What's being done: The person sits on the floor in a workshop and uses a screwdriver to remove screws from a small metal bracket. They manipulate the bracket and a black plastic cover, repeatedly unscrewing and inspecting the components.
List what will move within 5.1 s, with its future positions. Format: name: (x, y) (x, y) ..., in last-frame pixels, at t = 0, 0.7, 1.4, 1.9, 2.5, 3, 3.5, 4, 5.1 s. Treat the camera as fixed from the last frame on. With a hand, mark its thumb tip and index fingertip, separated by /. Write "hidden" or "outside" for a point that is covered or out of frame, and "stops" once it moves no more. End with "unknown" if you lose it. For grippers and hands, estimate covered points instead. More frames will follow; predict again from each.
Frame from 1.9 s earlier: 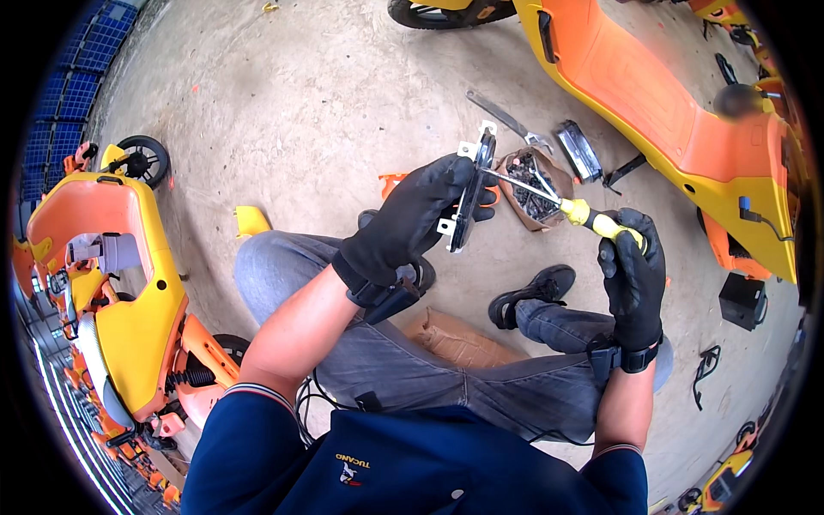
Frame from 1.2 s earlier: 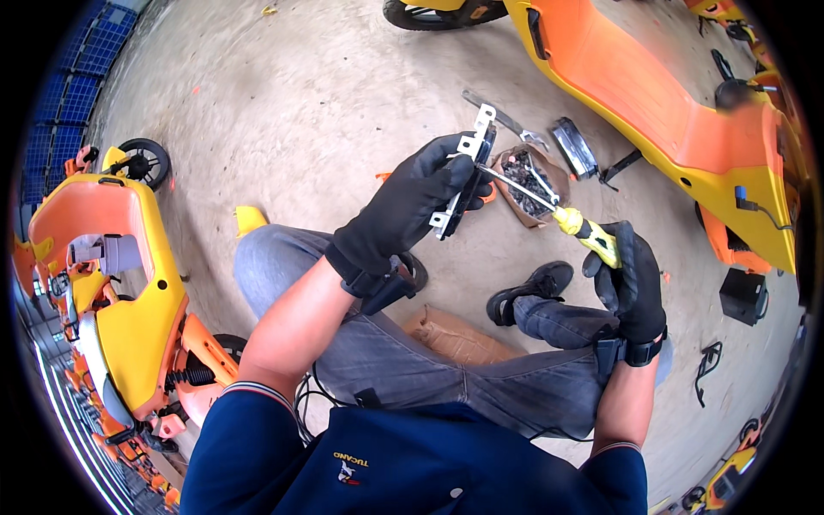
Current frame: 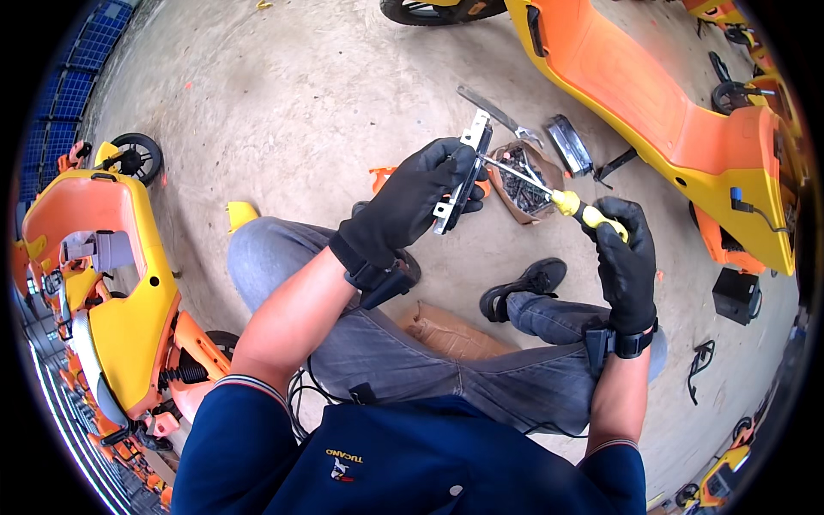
right hand: (611, 219)/(604, 205) (609, 221)/(609, 206) (603, 212)/(594, 200) (617, 216)/(612, 199) (612, 218)/(605, 200) (608, 219)/(598, 207) (602, 222)/(586, 220) (607, 214)/(581, 217) (609, 204)/(600, 192)

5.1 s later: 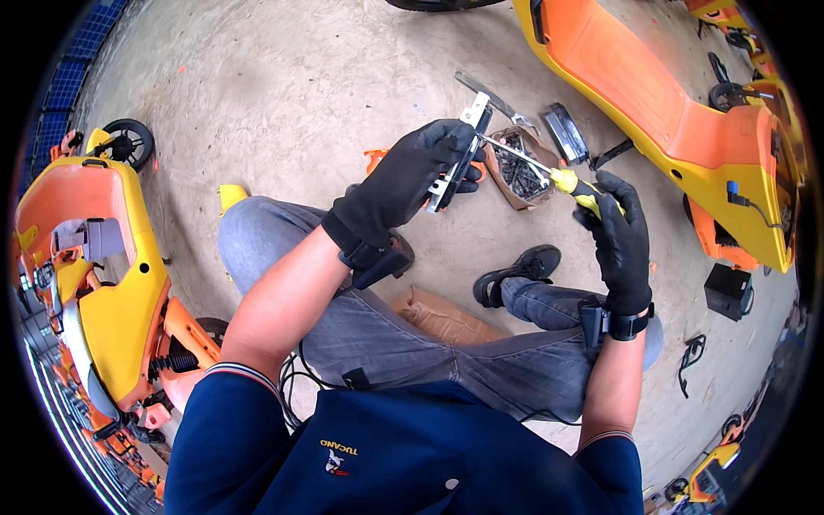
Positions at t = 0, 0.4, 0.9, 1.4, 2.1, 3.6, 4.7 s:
left hand: (467, 135)/(476, 136) (465, 131)/(476, 137) (461, 125)/(476, 136) stops
right hand: (610, 190)/(600, 178) (616, 199)/(604, 185) (613, 199)/(591, 189) (606, 202)/(587, 192) (612, 198)/(596, 188) (604, 199)/(585, 192) (601, 199)/(588, 186)

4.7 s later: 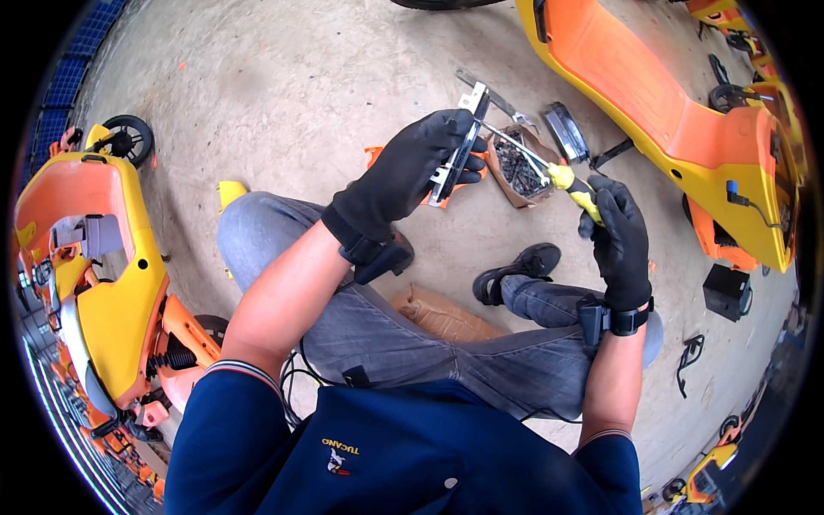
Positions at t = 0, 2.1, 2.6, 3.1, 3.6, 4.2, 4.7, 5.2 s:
yellow and black screwdriver: (559, 175) (595, 144) (554, 125) (540, 119) (489, 171) (533, 152) (575, 163) (562, 191)
metal bracket with black plastic cover: (460, 144) (463, 150) (472, 162) (470, 156) (416, 96) (421, 100) (448, 112) (457, 125)
left hand: (460, 122)/(476, 128) (453, 115)/(482, 132) (482, 156)/(498, 138) (472, 133)/(488, 138) (398, 68)/(424, 60) (403, 72)/(436, 68) (421, 86)/(464, 96) (441, 112)/(466, 112)
right hand: (601, 197)/(588, 183) (637, 185)/(604, 173) (505, 146)/(509, 133) (499, 142)/(500, 136) (472, 191)/(475, 193) (529, 181)/(528, 172) (581, 227)/(593, 174) (599, 219)/(595, 197)

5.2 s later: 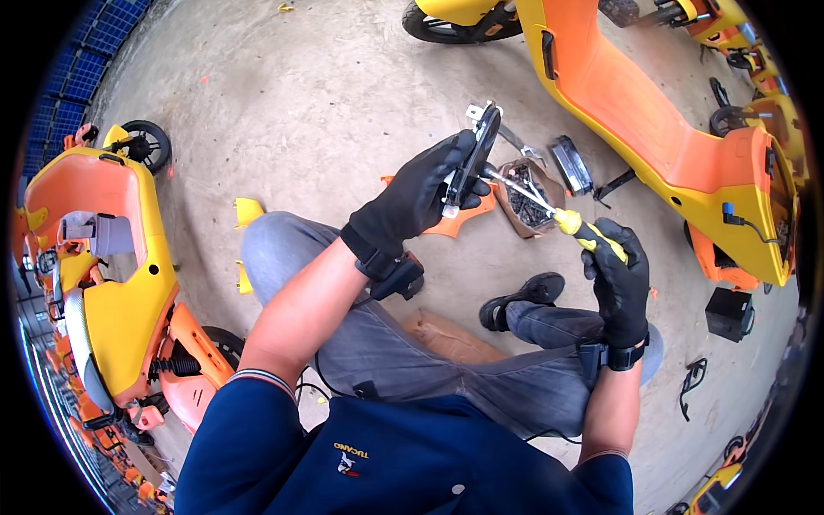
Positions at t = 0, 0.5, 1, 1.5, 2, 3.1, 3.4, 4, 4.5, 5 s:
yellow and black screwdriver: (566, 220) (555, 219) (553, 220) (548, 224) (552, 224) (556, 222) (570, 209) (576, 200) (557, 204) (552, 204)
metal bracket with black plastic cover: (472, 158) (481, 158) (479, 154) (478, 147) (479, 148) (483, 145) (486, 140) (494, 134) (475, 137) (475, 137)
left hand: (459, 146)/(481, 146) (469, 160)/(488, 137) (466, 153)/(484, 135) (470, 151)/(480, 128) (473, 152)/(482, 129) (479, 149)/(486, 126) (488, 143)/(492, 118) (497, 136)/(501, 114) (473, 138)/(479, 120) (471, 143)/(476, 118)
right hand: (601, 245)/(597, 225) (587, 251)/(589, 225) (585, 251)/(588, 225) (586, 246)/(572, 237) (585, 252)/(588, 231) (602, 230)/(580, 242) (600, 233)/(599, 219) (614, 218)/(604, 211) (604, 217)/(590, 209) (596, 215)/(582, 212)

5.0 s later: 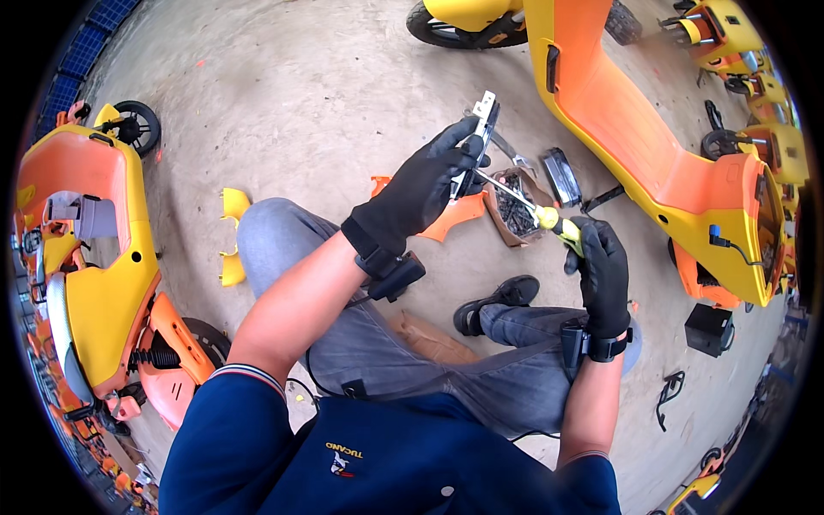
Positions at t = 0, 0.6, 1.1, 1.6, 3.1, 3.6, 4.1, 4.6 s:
right hand: (587, 230)/(573, 226) (597, 231)/(581, 223) (584, 237)/(571, 230) (590, 229)/(570, 230) (604, 231)/(588, 221) (599, 232)/(579, 227) (589, 236)/(568, 234) (583, 234)/(564, 232)

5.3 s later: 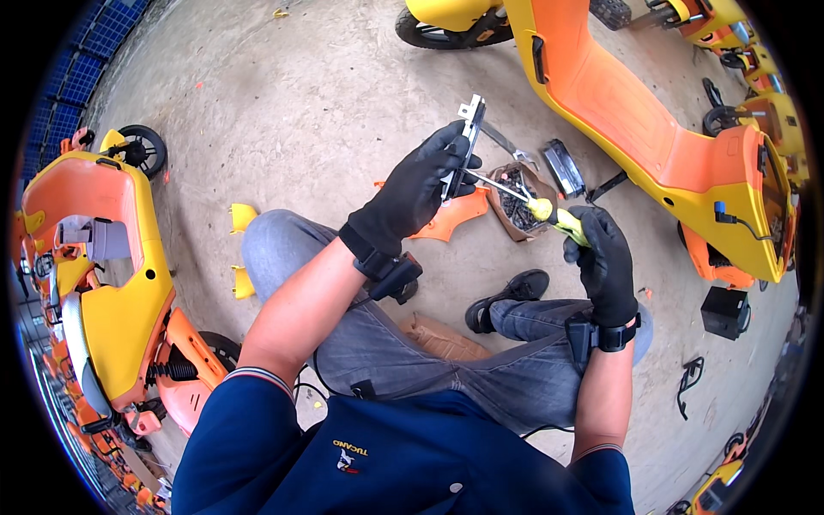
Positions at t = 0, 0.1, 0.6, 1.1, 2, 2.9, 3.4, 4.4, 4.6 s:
yellow and black screwdriver: (539, 207) (540, 206) (538, 208) (534, 206) (559, 217) (527, 230) (519, 226) (515, 223) (514, 222)
metal bracket with black plastic cover: (463, 149) (462, 149) (461, 150) (457, 150) (489, 199) (498, 226) stops
left hand: (457, 151)/(464, 131) (457, 151)/(464, 131) (454, 141)/(467, 130) (448, 151)/(464, 138) (488, 194)/(502, 192) (506, 225)/(515, 228) (500, 225)/(508, 229) (506, 226)/(509, 228) (507, 228)/(510, 228)
right hand: (588, 220)/(572, 214) (590, 219)/(579, 211) (584, 224)/(569, 215) (583, 216)/(566, 209) (523, 244)/(527, 224) (508, 247)/(516, 231) (507, 243)/(514, 224) (511, 244)/(517, 225) (508, 245)/(517, 230)

